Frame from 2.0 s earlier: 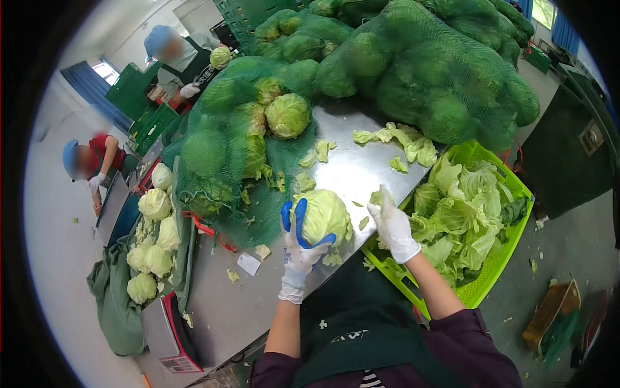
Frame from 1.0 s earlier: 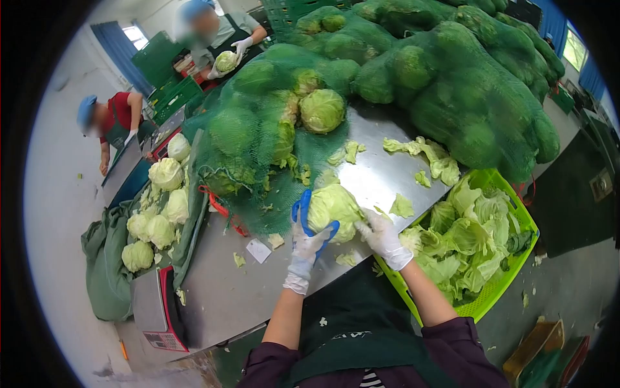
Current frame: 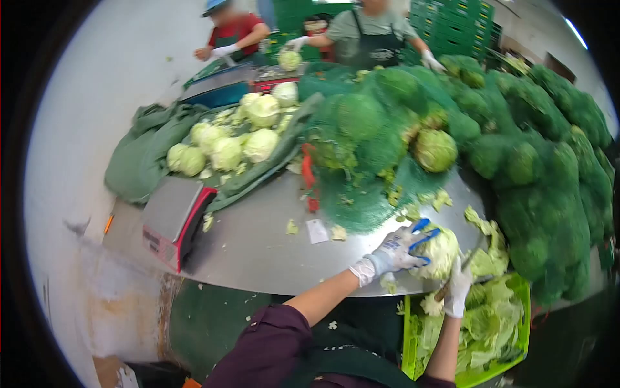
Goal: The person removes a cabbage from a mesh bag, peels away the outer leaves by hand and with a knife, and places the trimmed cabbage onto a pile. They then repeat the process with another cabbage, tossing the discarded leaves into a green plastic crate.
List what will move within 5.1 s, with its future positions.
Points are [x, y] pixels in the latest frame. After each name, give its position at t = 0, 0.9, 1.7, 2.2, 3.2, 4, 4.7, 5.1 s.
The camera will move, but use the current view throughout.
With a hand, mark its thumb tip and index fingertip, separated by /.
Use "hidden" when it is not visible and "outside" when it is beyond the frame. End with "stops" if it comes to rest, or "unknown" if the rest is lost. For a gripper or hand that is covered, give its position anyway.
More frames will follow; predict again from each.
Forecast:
pale green cabbage: [434, 252] [461, 249] [469, 254] [477, 258] [480, 261] [427, 245] [429, 252] [433, 259]
metal knife: [465, 264] [470, 245] [473, 266] [482, 255] [486, 305] [510, 305] [485, 309] [441, 289]
left hand: [428, 265]/[437, 230] [465, 252]/[466, 223] [468, 262]/[476, 230] [470, 279]/[485, 249] [466, 256]/[477, 231] [415, 230]/[422, 216] [414, 238]/[437, 238] [420, 245]/[442, 244]
right hand: [455, 258]/[455, 253] [472, 251]/[478, 247] [465, 286]/[478, 277] [474, 268]/[476, 267] [476, 317]/[480, 320] [502, 303]/[517, 299] [469, 310]/[474, 312] [436, 294]/[445, 293]

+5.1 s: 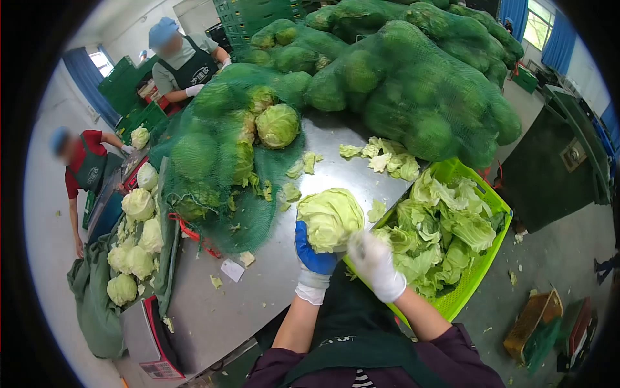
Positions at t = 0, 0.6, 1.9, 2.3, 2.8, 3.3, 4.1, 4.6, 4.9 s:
pale green cabbage: [329, 220] [296, 222] [130, 230] stops
pale green cabbage: [277, 126] [277, 126] [277, 126] [280, 124] [298, 153] [289, 204] [336, 220] [335, 214] [337, 209]
metal knife: [347, 244] hidden [462, 215] [463, 205] [405, 160] [318, 182] [376, 224] hidden hidden
left hand: [298, 223]/[321, 205] [262, 232]/[286, 211] [173, 199]/[165, 183] [277, 130]/[275, 111] [320, 185]/[319, 165] [276, 199]/[268, 182] [346, 232]/[334, 192] [344, 200]/[332, 174] [340, 193]/[330, 171]
right hand: [346, 251]/[354, 245] [344, 234]/[355, 212] [467, 225]/[469, 229] [462, 224]/[466, 230] [396, 182]/[396, 179] [309, 201]/[311, 199] [376, 233]/[380, 215] [370, 228]/[372, 225] [371, 219]/[372, 214]

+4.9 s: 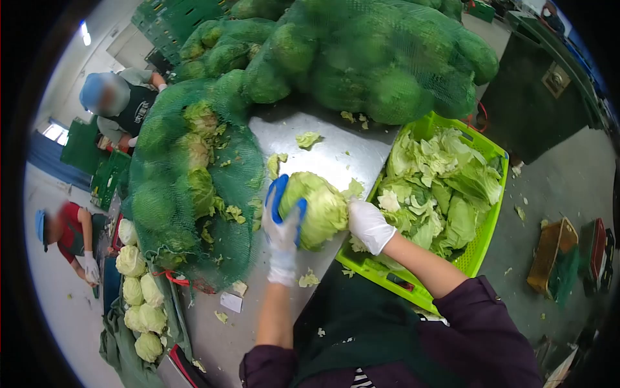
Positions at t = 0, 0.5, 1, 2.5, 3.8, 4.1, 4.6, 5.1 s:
pale green cabbage: [312, 209] [321, 227] [318, 209] [301, 227] [304, 227] [284, 219] [303, 219] [302, 228]
metal knife: hidden hidden [345, 182] hidden [337, 168] [330, 179] [317, 201] [316, 161]
left hand: [302, 203]/[284, 180] [314, 221]/[287, 198] [308, 199]/[289, 176] [299, 225]/[269, 211] [293, 235]/[265, 224] [287, 253]/[282, 245] [289, 197]/[284, 186] [291, 229]/[276, 215]
right hand: [351, 211]/[351, 205] [341, 217]/[342, 220] [358, 200]/[350, 172] [344, 217]/[345, 206] [335, 179]/[348, 177] [305, 233]/[328, 192] [331, 215]/[342, 188] [323, 165]/[340, 176]

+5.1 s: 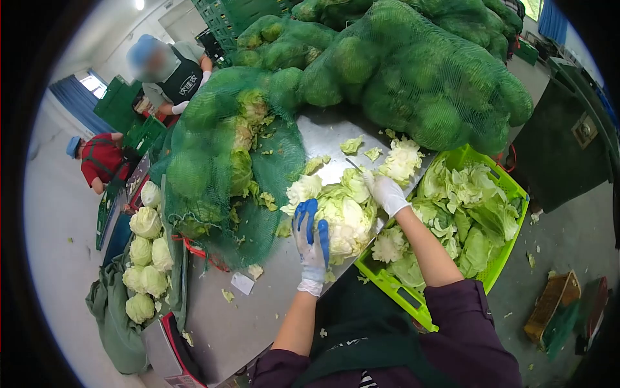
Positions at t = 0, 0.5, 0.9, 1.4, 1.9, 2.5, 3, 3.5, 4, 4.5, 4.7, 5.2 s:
pale green cabbage: [339, 221] [352, 215] [352, 214] [352, 218] [348, 217] [334, 221] [331, 218] [357, 217] [352, 223] [338, 231] [345, 226] [334, 211]
metal knife: [356, 168] [375, 176] [371, 203] [405, 186] [363, 203] [362, 188] [361, 176] [420, 170] hidden hidden hidden hidden
left hand: [325, 223]/[313, 207] [329, 233]/[318, 217] [356, 202]/[352, 187] [328, 213]/[325, 197] [331, 215]/[326, 198] [325, 222]/[309, 192] [303, 198]/[298, 175] [367, 220]/[351, 177] [364, 232]/[344, 193] [310, 237]/[307, 212] [323, 228]/[317, 204] [321, 202]/[309, 181]
right hand: [363, 173]/[375, 187] [368, 208]/[372, 193] [379, 210]/[396, 203] [393, 195]/[404, 195] [373, 217]/[384, 200] [364, 201]/[374, 200] [346, 211]/[363, 183] [383, 180]/[404, 174] [393, 194]/[398, 195] [452, 190]/[479, 176] [363, 243]/[385, 208] [407, 206]/[423, 193]

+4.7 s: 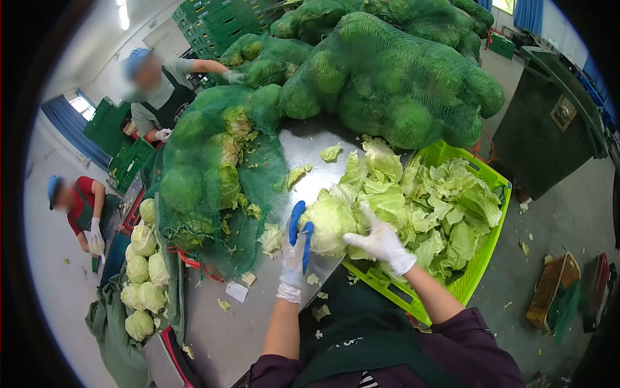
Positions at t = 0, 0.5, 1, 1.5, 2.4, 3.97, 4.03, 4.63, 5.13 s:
pale green cabbage: [327, 225] [317, 212] [312, 206] [322, 231] [335, 217] [303, 238] [301, 242] [236, 285] [142, 284]
metal knife: hidden hidden [363, 178] [442, 185] [379, 182] [384, 163] [384, 164] hidden hidden
left hand: [307, 228]/[300, 206] [303, 204]/[292, 187] [294, 200]/[292, 184] [288, 225]/[319, 218] [338, 225]/[323, 193] [290, 251]/[305, 226] [313, 257]/[308, 231] [265, 288]/[248, 270] [132, 302]/[137, 282]
right hand: [345, 239]/[365, 206] [386, 202]/[400, 189] [361, 203]/[367, 197] [414, 204]/[440, 178] [370, 204]/[374, 194] [367, 195]/[372, 186] [372, 191]/[380, 177] [449, 178]/[449, 187] [459, 157]/[458, 162]

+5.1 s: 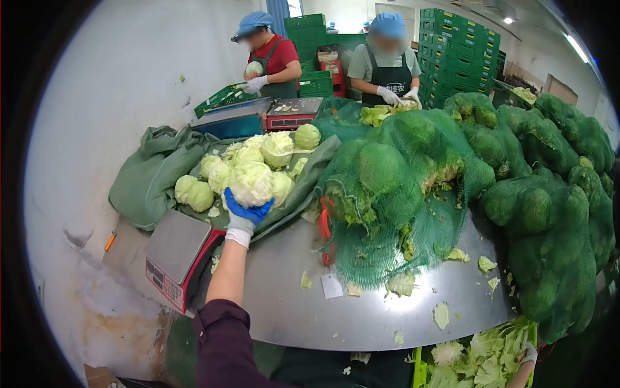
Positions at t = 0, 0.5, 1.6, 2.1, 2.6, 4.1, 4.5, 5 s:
pale green cabbage: [252, 184] [238, 192] stops
metal knife: hidden hidden [453, 276] [382, 270] [459, 281] [456, 152] [491, 214] [452, 184]
open green mesh bag of cabbages: [397, 179] [397, 179] [386, 214] [375, 198] [369, 201] [366, 201] [371, 199] [371, 200]
left hand: [227, 186]/[249, 177] [355, 198]/[358, 167] [247, 222]/[257, 226] [350, 220]/[346, 186] [367, 246]/[371, 227] [313, 264]/[306, 248] [306, 261]/[300, 244] [309, 258]/[305, 242]
right hand: [529, 341]/[526, 344] [522, 356]/[526, 353] [432, 280]/[429, 286] [366, 275]/[366, 278] [448, 295]/[450, 290] [455, 167]/[457, 179] [488, 253]/[489, 259] [459, 191]/[457, 206]

